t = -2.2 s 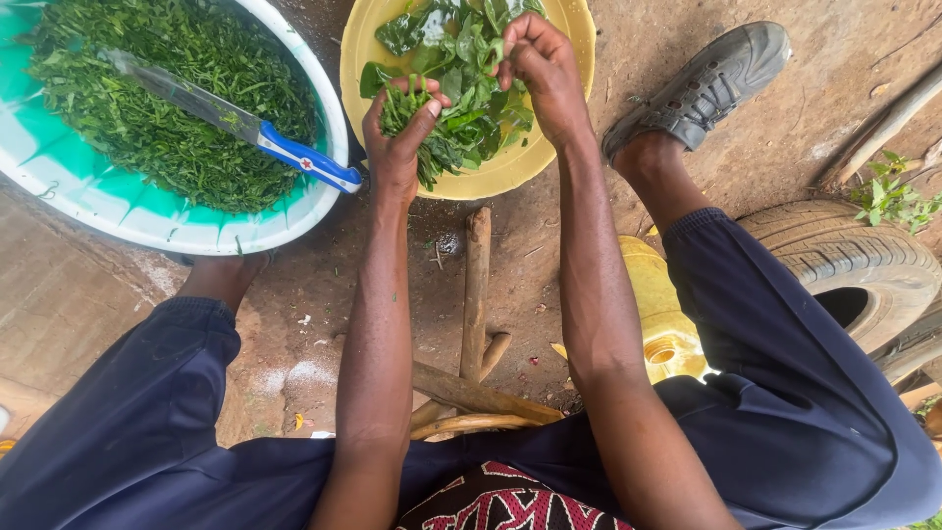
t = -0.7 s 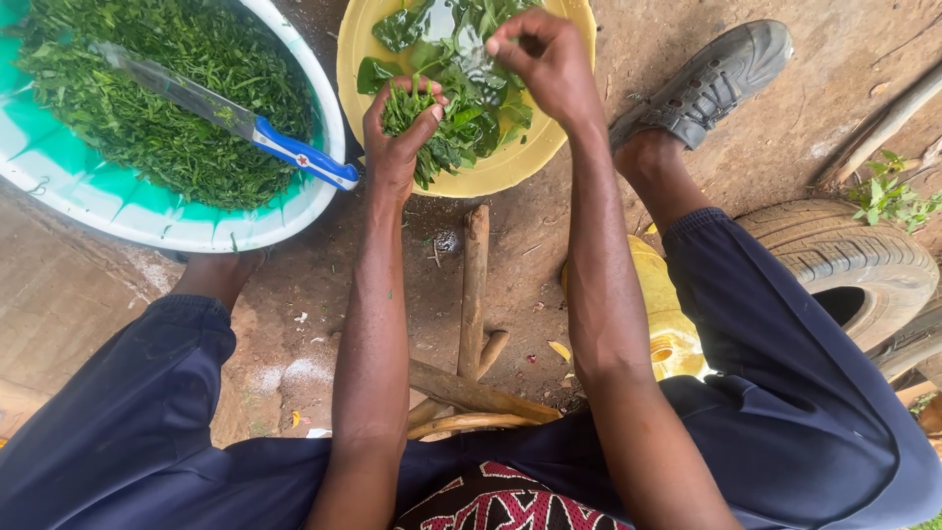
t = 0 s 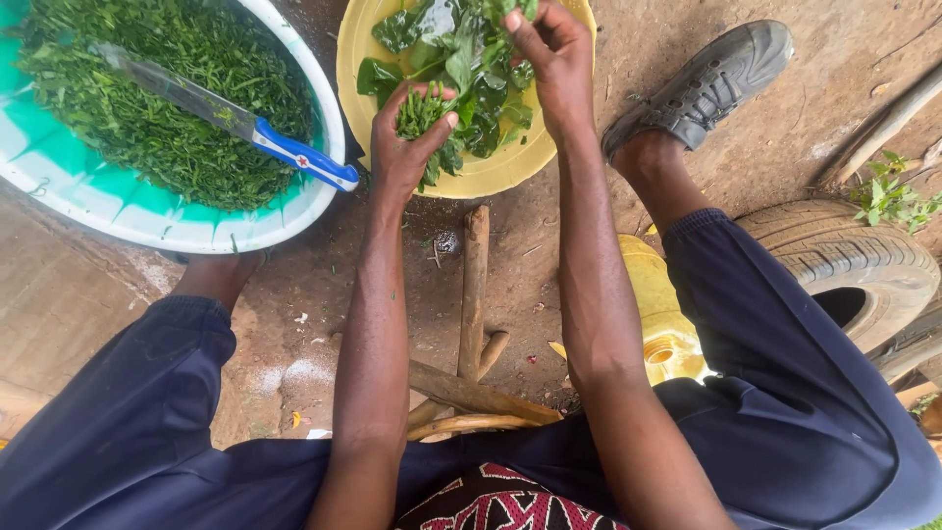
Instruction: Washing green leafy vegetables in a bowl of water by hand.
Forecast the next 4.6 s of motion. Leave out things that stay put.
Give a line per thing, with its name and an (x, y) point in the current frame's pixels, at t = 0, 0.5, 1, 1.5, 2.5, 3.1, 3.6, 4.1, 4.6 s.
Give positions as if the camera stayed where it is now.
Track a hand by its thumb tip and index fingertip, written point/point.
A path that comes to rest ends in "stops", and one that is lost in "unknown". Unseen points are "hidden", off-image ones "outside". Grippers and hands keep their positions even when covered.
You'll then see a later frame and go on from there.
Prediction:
bunch of green leafy vegetables: (428, 125) (441, 129) (437, 127) (434, 127) (463, 182) (526, 223) (469, 218) (443, 163) (435, 133)
left hand: (454, 117)/(440, 94) (462, 121)/(451, 98) (477, 132)/(446, 82) (453, 122)/(429, 94) (462, 134)/(462, 153) (547, 200)/(516, 180) (505, 202)/(496, 195) (468, 150)/(453, 132) (460, 127)/(447, 84)
right hand: (510, 20)/(515, 33) (485, 116)/(480, 115) (456, 106)/(461, 97) (454, 120)/(469, 121) (490, 85)/(489, 65) (492, 63)/(521, 8) (510, 79)/(509, 75) (492, 62)/(498, 68) (486, 88)/(475, 88)

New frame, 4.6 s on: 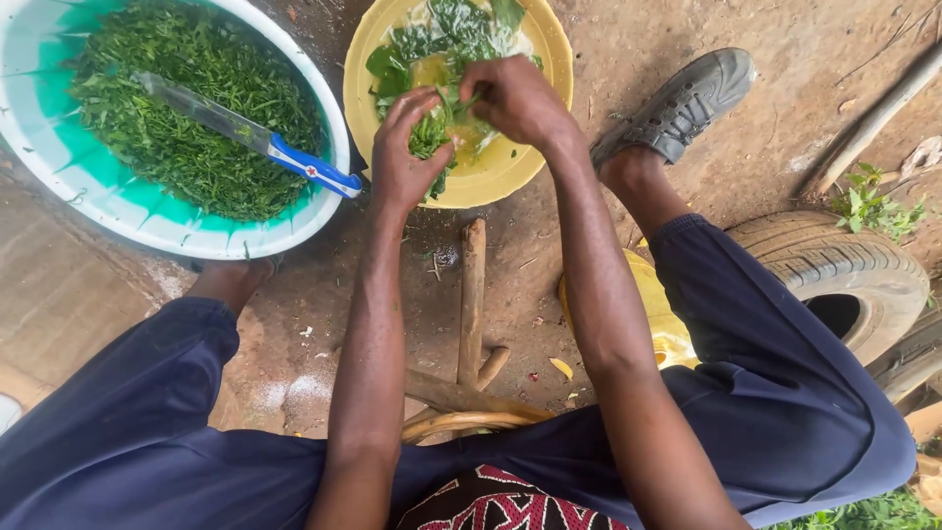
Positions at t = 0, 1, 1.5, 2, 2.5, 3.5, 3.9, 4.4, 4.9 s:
bunch of green leafy vegetables: (430, 143) (437, 183) (444, 188) (432, 146) (435, 127) (457, 146) (475, 131) (427, 164) (432, 149)
left hand: (452, 137)/(440, 99) (427, 124)/(437, 140) (436, 128)/(440, 155) (456, 134)/(410, 97) (447, 113)/(421, 78) (449, 99)/(406, 116) (506, 144)/(461, 95) (440, 146)/(428, 127) (457, 141)/(419, 106)
right hand: (475, 103)/(465, 102) (498, 95)/(503, 95) (478, 80)/(481, 72) (483, 86)/(477, 68) (480, 100)/(456, 96) (492, 137)/(469, 148) (501, 129)/(485, 122) (492, 64)/(487, 55) (481, 45)/(483, 38)

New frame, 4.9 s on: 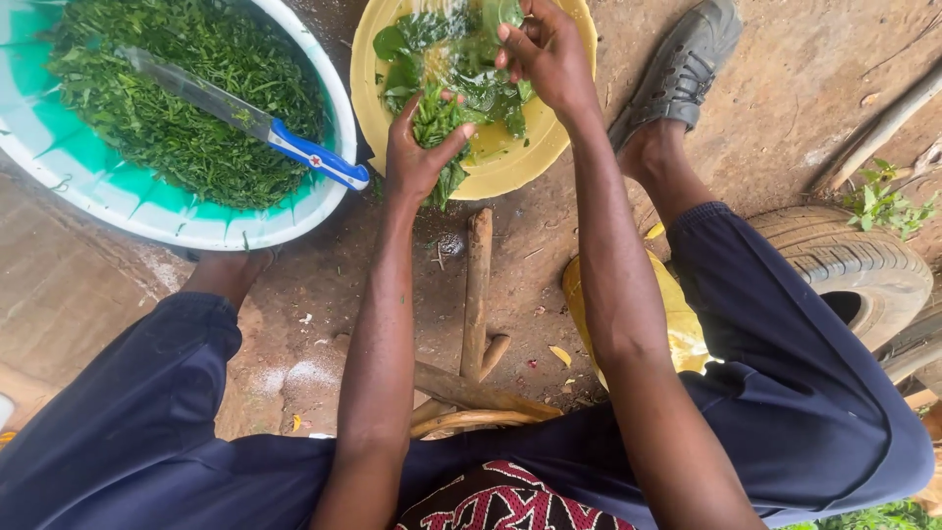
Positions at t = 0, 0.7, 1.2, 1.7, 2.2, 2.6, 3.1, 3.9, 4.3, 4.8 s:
bunch of green leafy vegetables: (440, 135) (435, 123) (444, 127) (487, 173) (447, 141) (460, 138) (441, 136) (440, 133) (440, 131) (435, 121)
left hand: (468, 129)/(427, 89) (453, 107)/(404, 79) (471, 124)/(408, 80) (505, 167)/(475, 139) (466, 131)/(454, 93) (479, 138)/(450, 95) (461, 127)/(455, 84) (459, 119)/(445, 91) (462, 119)/(419, 80) (455, 112)/(408, 74)
right hand: (499, 25)/(501, 16) (466, 83)/(460, 61) (468, 111)/(468, 112) (466, 51)/(441, 14) (495, 29)/(503, 24) (467, 50)/(454, 57) (525, 16)/(509, 42) (495, 18)/(486, 0) (496, 47)/(499, 10) (461, 95)/(460, 81)

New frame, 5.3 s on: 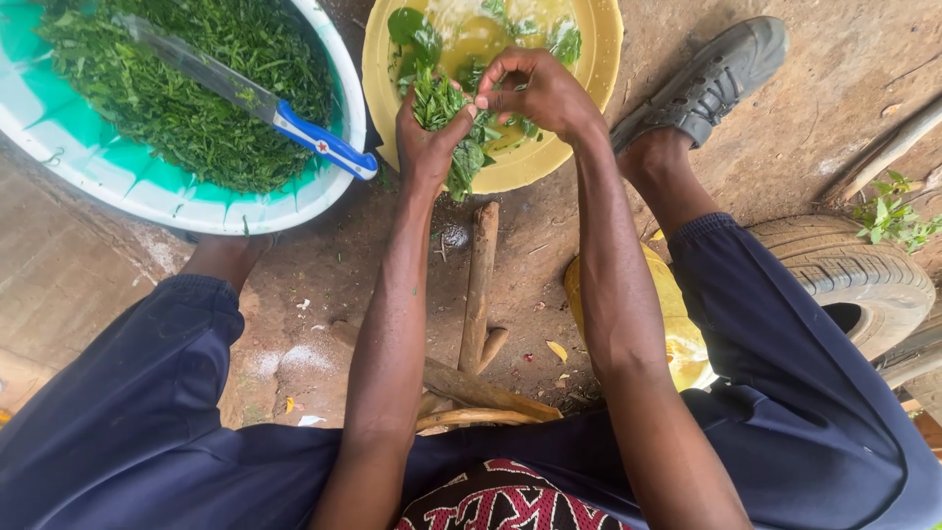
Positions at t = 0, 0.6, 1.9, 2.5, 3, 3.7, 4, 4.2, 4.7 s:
bunch of green leafy vegetables: (450, 124) (464, 157) (442, 125) (453, 127) (452, 157) (404, 185) (361, 311) (371, 419) (484, 391)
left hand: (473, 112)/(420, 80) (488, 165)/(471, 128) (470, 124)/(446, 70) (476, 140)/(454, 68) (472, 153)/(432, 110) (441, 195)/(394, 110) (409, 329)/(344, 231) (408, 421)/(397, 371) (510, 393)/(510, 355)
right hand: (481, 103)/(484, 100) (499, 57)/(495, 56) (497, 115)/(458, 99) (493, 104)/(481, 117) (498, 71)/(494, 54) (510, 118)/(531, 127) (559, 144)/(561, 95) (573, 191)/(596, 195) (561, 376)/(571, 341)

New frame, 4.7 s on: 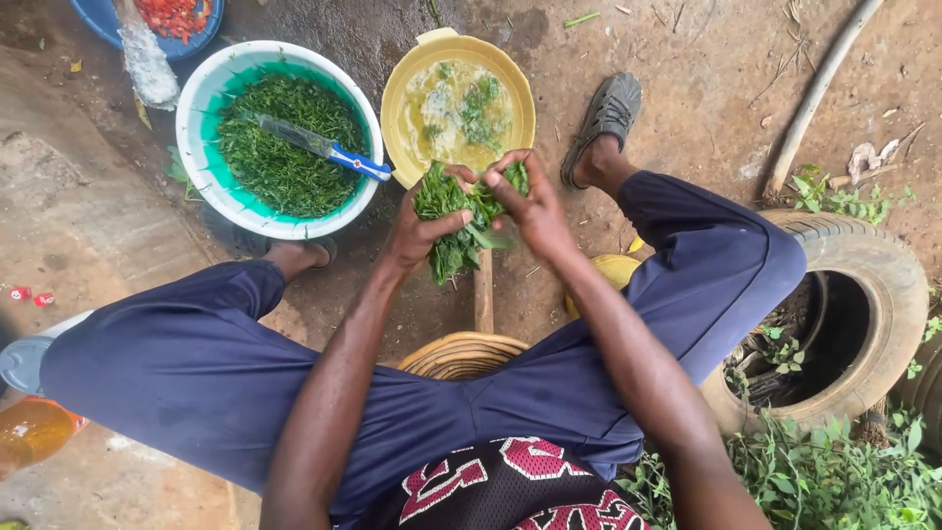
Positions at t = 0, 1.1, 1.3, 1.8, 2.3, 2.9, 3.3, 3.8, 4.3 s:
bunch of green leafy vegetables: (453, 215) (442, 170) (450, 170) (446, 144) (416, 187) (413, 184) stops
left hand: (472, 215)/(467, 189) (466, 142)/(449, 128) (479, 156)/(467, 137) (464, 123)/(454, 109) (425, 167)/(419, 159) (428, 160)/(387, 163) (424, 161)/(375, 169) (424, 157)/(385, 161) (424, 157)/(389, 157)
right hand: (493, 176)/(499, 163) (457, 188)/(458, 159) (465, 194)/(465, 172) (574, 82)/(575, 83) (471, 153)/(479, 112) (463, 195)/(460, 184) (486, 150)/(469, 149) (462, 155)/(461, 137) (481, 131)/(469, 120)

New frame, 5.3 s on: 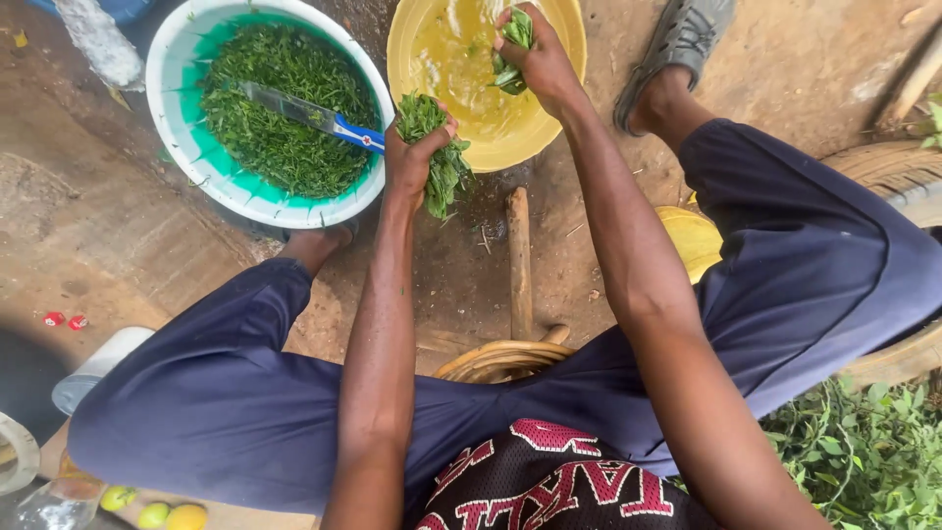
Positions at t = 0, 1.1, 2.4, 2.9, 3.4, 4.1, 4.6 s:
bunch of green leafy vegetables: (433, 150) (511, 166) (512, 159) (513, 151) (514, 143) (509, 205) (463, 281)
left hand: (453, 128)/(446, 108) (523, 130)/(513, 120) (546, 143)/(537, 123) (543, 149)/(546, 149) (546, 137)/(554, 137) (536, 200)/(514, 168) (485, 300)/(460, 270)
right hand: (494, 39)/(498, 29) (539, 170)/(547, 141) (518, 188)/(533, 149) (525, 184)/(533, 173) (532, 178)/(537, 163) (584, 145)/(588, 122) (330, 161)/(331, 141)

